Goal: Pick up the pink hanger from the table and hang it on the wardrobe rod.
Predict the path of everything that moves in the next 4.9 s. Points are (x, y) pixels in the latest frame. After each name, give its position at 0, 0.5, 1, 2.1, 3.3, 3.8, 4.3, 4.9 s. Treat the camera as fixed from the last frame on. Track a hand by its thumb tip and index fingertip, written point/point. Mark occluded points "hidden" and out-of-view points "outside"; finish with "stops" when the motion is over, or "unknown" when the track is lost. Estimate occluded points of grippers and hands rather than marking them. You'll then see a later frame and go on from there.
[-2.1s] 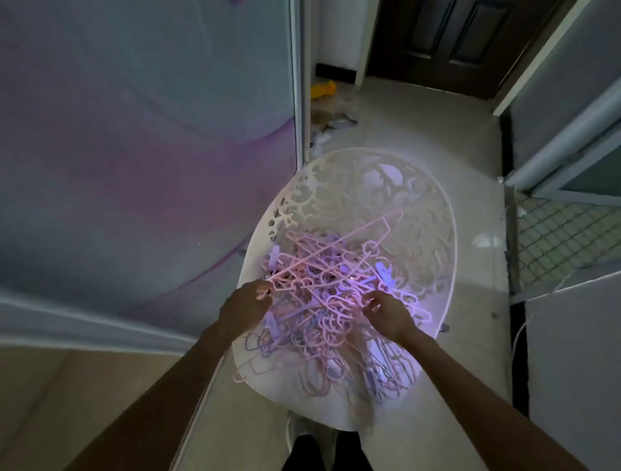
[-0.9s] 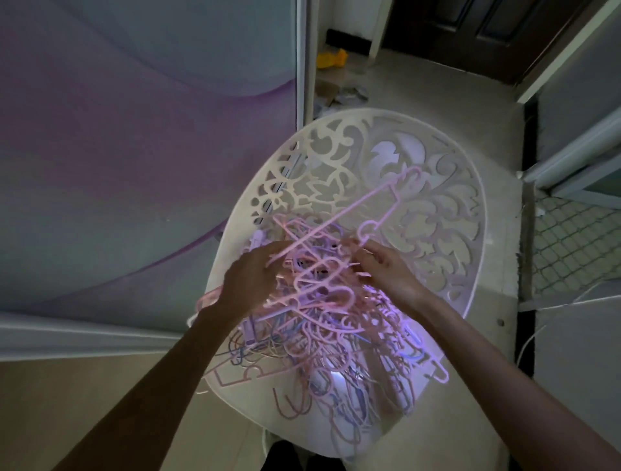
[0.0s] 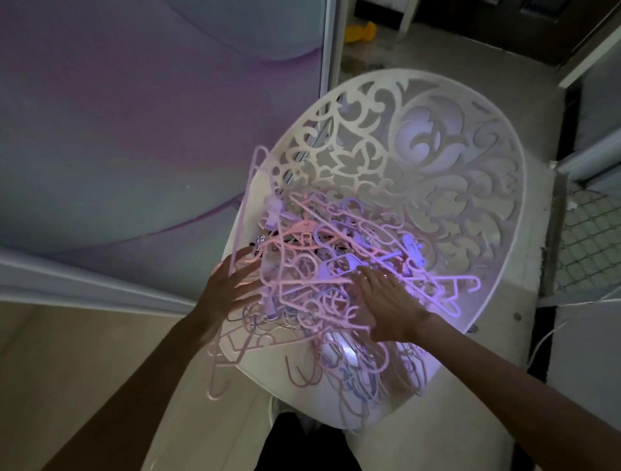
pink plastic hanger: (250, 274) (235, 277) outside hidden hidden hidden hidden hidden
pink plastic hanger: (374, 288) (363, 314) outside hidden hidden hidden hidden hidden
left hand: (249, 264)/(256, 252) (239, 268)/(251, 252) (224, 461)/(220, 409) unknown
right hand: (376, 337)/(364, 275) (352, 344)/(342, 291) (332, 429)/(310, 416) unknown

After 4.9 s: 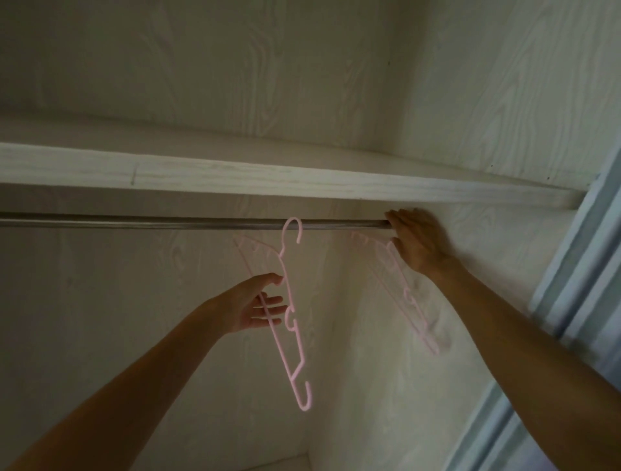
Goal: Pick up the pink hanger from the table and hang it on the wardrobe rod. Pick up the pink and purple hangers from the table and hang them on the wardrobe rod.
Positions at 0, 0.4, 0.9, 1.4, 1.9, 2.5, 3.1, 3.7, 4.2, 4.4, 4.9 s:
pink plastic hanger: (280, 311) (280, 323) (294, 287) (292, 323) (330, 306) (376, 285) (385, 289) (394, 287) (401, 287) stops
left hand: (285, 286)/(279, 295) (289, 293)/(285, 305) (305, 321)/(295, 308) (297, 320)/(310, 331) (344, 304)/(334, 299) (297, 245)/(304, 207) (292, 240)/(304, 208) (302, 253)/(306, 207) (343, 389)/(342, 368) outside outside
right hand: (393, 237)/(390, 209) (368, 236)/(366, 227) (317, 277)/(311, 277) (321, 293)/(310, 285) (334, 273)/(334, 281) (370, 250)/(367, 258) (377, 242)/(384, 210) (397, 244)/(402, 210) (399, 405)/(392, 395) outside outside

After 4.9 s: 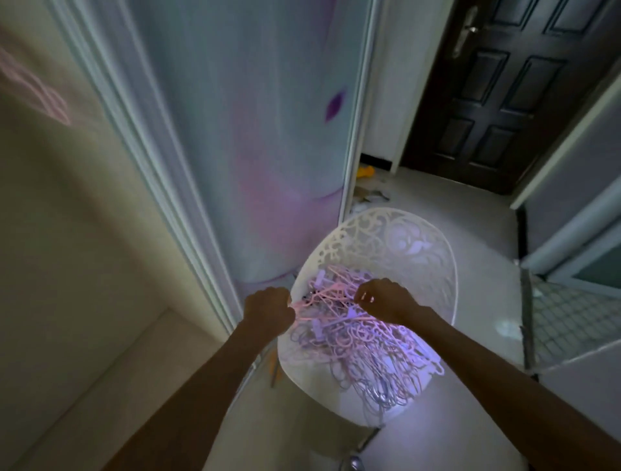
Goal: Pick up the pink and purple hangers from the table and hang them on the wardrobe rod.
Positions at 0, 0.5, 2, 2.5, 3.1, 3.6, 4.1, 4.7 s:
pink plastic hanger: hidden hidden (320, 297) (280, 321) (274, 321) (259, 364) outside outside
purple clip hanger: (353, 316) (353, 316) (353, 316) (359, 310) (356, 304) (291, 331) (73, 468) outside
left hand: (290, 304)/(289, 296) (316, 320)/(314, 310) (310, 280)/(316, 280) (273, 303)/(279, 305) (271, 299)/(273, 303) (262, 328)/(274, 330) (63, 451)/(80, 446) outside
right hand: (358, 299)/(355, 301) (377, 305)/(375, 302) (362, 287)/(351, 278) (362, 312)/(361, 301) (356, 300)/(353, 291) (301, 321)/(282, 306) (25, 454)/(41, 398) outside

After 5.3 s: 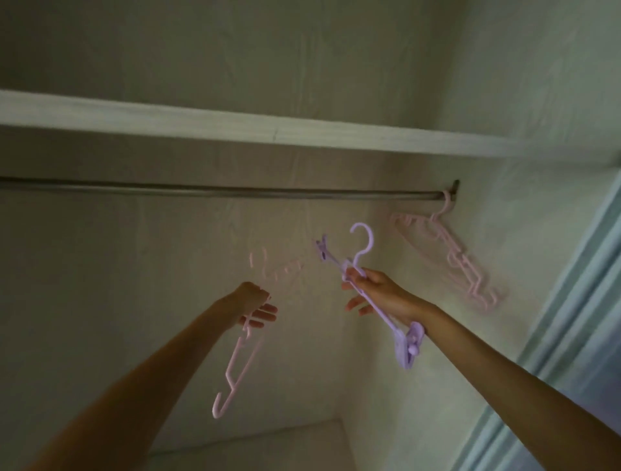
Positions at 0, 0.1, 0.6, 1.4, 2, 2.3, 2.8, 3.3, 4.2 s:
pink plastic hanger: (254, 320) (263, 312) (273, 275) (285, 283) (285, 285) (317, 286) (380, 266) (389, 266) (424, 258)
purple clip hanger: (364, 291) (367, 275) (372, 249) (385, 251) (424, 247) (433, 246) stops
left hand: (269, 295)/(274, 301) (276, 282)/(281, 286) (290, 253)/(293, 258) (303, 256)/(310, 259) (310, 260)/(315, 263) (315, 270)/(326, 275) (347, 201)/(348, 182) (319, 199)/(336, 181) (314, 217)/(327, 199)
right hand: (348, 270)/(341, 274) (352, 253)/(347, 255) (355, 228)/(360, 235) (393, 223)/(391, 192) (435, 214)/(433, 179) (346, 258)/(348, 245) (386, 230)/(381, 240) (384, 227)/(389, 230) (429, 225)/(434, 199)

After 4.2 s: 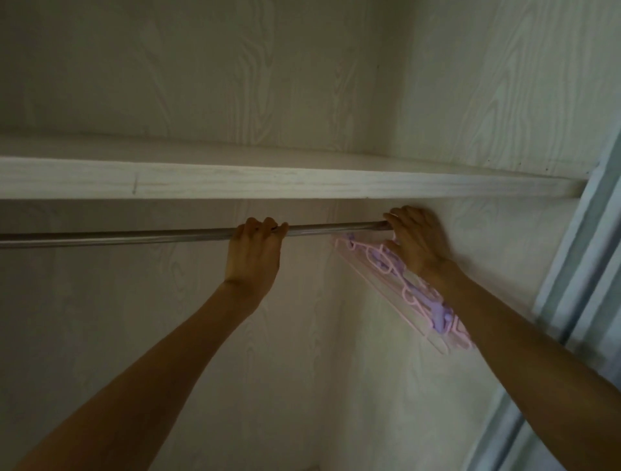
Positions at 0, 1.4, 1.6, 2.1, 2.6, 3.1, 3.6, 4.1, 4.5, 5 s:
left hand: (262, 256)/(276, 234) outside outside outside outside outside outside outside outside outside
right hand: (391, 255)/(394, 227) outside outside outside outside outside outside outside outside outside

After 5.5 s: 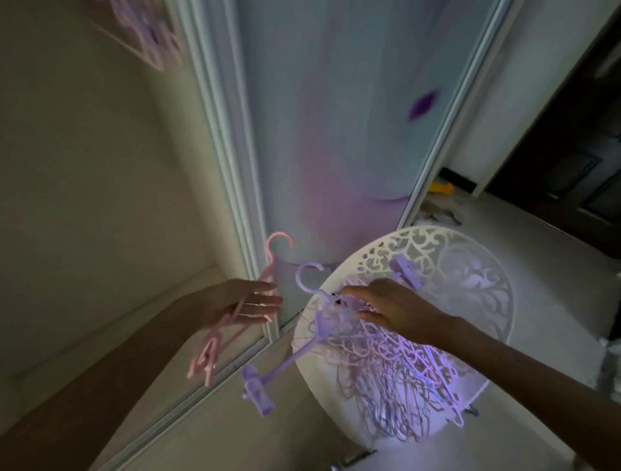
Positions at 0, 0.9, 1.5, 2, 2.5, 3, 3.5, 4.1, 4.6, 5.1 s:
salmon-pink hanger with clips: (238, 320) outside outside outside outside outside outside outside outside outside
purple clip hanger: (328, 332) outside outside (6, 3) outside (85, 6) outside outside stops
left hand: (273, 292)/(284, 293) outside outside outside outside outside outside outside/(6, 113) outside outside/(11, 55)
right hand: (352, 309)/(344, 288) outside outside outside/(33, 23) outside outside outside outside/(33, 34) outside/(17, 51) outside/(1, 28)

